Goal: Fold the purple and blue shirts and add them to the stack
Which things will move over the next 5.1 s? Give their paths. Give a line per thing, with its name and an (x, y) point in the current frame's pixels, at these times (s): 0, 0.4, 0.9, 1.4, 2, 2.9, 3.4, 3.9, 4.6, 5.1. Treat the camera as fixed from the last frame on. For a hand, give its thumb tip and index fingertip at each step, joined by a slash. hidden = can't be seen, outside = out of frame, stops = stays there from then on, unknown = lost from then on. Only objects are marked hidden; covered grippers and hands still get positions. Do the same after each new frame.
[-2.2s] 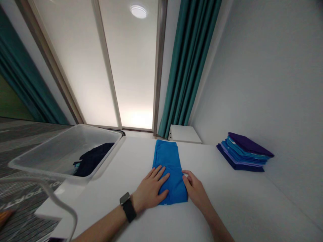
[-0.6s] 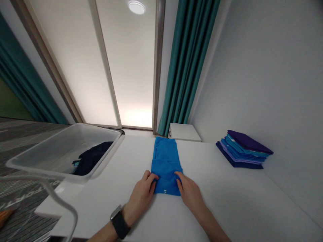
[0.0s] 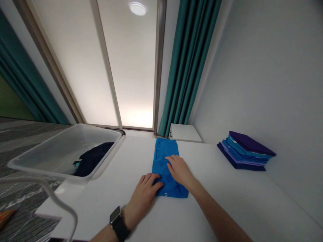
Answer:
left hand: (155, 187)/(164, 185) (154, 186)/(162, 185) (155, 188)/(163, 184) (161, 195)/(169, 182) (175, 187)/(176, 171) (183, 170)/(184, 174) (183, 169)/(184, 170) (173, 179)/(174, 166) (152, 156)/(154, 158) (155, 159)/(157, 159)
right hand: (169, 164)/(166, 159) (161, 163)/(164, 163) (160, 161)/(163, 160) (181, 163)/(178, 161) (184, 177)/(180, 169) (186, 185)/(184, 176) (186, 187)/(183, 181) (188, 188)/(181, 182) (180, 160)/(177, 160) (182, 161)/(177, 160)

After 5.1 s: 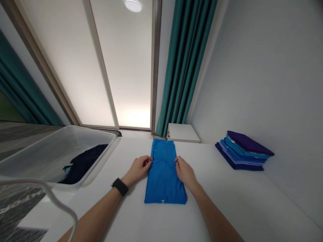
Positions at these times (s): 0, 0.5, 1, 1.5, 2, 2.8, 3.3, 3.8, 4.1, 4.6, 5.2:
left hand: (151, 162)/(154, 162) (151, 163)/(154, 162) (151, 163)/(153, 162) (158, 175)/(163, 164) (158, 179)/(162, 166) (155, 163)/(156, 156) (157, 148)/(157, 147) (153, 147)/(155, 146) (158, 144)/(158, 144) (158, 143)/(159, 143) (160, 153)/(163, 146)
right hand: (179, 163)/(175, 162) (179, 164)/(176, 158) (159, 178)/(166, 164) (161, 176)/(166, 164) (163, 176)/(166, 164) (165, 174)/(170, 162) unknown

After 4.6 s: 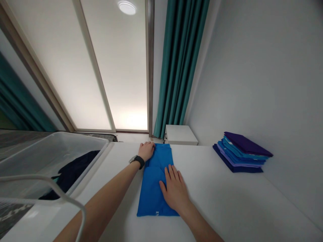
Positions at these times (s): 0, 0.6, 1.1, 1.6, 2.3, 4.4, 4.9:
blue marathon T-shirt: (158, 178) (158, 177) (158, 177) (160, 178) (160, 178) (158, 186) (158, 177)
left hand: (153, 147)/(154, 147) (156, 159)/(158, 151) (145, 151)/(148, 148) (150, 186)/(157, 172) (149, 189)/(157, 174) (143, 211)/(147, 202) (142, 186)/(143, 174)
right hand: (161, 180)/(165, 168) (160, 181)/(165, 168) (162, 179)/(167, 166) (174, 170)/(173, 164) (174, 168)/(171, 167) (164, 190)/(165, 191) (155, 161)/(157, 160)

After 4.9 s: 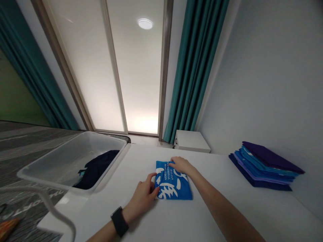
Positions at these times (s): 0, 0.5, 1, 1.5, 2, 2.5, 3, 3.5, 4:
blue marathon T-shirt: (172, 181) (173, 199) (174, 199) (175, 197) stops
left hand: (158, 188)/(158, 176) (156, 177)/(157, 172) (166, 172)/(166, 177) (164, 170)/(163, 177) (163, 167)/(161, 174) (161, 167)/(162, 172) (168, 179)/(172, 176) (167, 177)/(169, 172) (173, 203)/(171, 183)
right hand: (169, 165)/(171, 164) (178, 172)/(178, 178) (180, 171)/(179, 177) (181, 171)/(179, 176) (189, 169)/(184, 169) (191, 168)/(186, 167) (172, 192)/(174, 177) (173, 190)/(176, 176) (181, 189)/(183, 175)

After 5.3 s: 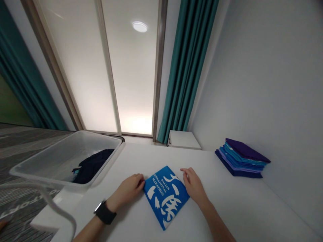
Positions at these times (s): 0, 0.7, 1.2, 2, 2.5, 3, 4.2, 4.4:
blue marathon T-shirt: (167, 195) (164, 195) (167, 179) stops
left hand: (144, 182)/(144, 186) (137, 197)/(145, 196) (147, 192)/(150, 192) (165, 174)/(167, 165) (146, 161)/(149, 157) (148, 165)/(153, 159) (146, 195)/(148, 183) (148, 195)/(150, 187)
right hand: (186, 173)/(180, 170) (186, 201)/(179, 195) (178, 169)/(176, 171) (168, 175)/(169, 164) (185, 168)/(184, 162) (182, 169)/(179, 166) (153, 191)/(153, 191) (153, 190)/(152, 190)

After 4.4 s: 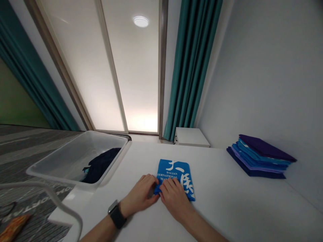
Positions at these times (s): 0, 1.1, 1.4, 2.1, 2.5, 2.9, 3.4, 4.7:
left hand: (156, 195)/(158, 187) (158, 194)/(158, 193) (158, 194)/(158, 193) (162, 171)/(166, 161) (174, 180)/(174, 167) (156, 166)/(158, 159) (173, 185)/(175, 168) (163, 171)/(166, 162)
right hand: (161, 190)/(160, 190) (189, 199)/(179, 188) (197, 200)/(189, 197) (192, 171)/(189, 164) (184, 170)/(185, 163) (194, 169)/(193, 162) (179, 176)/(177, 164) (193, 173)/(191, 165)

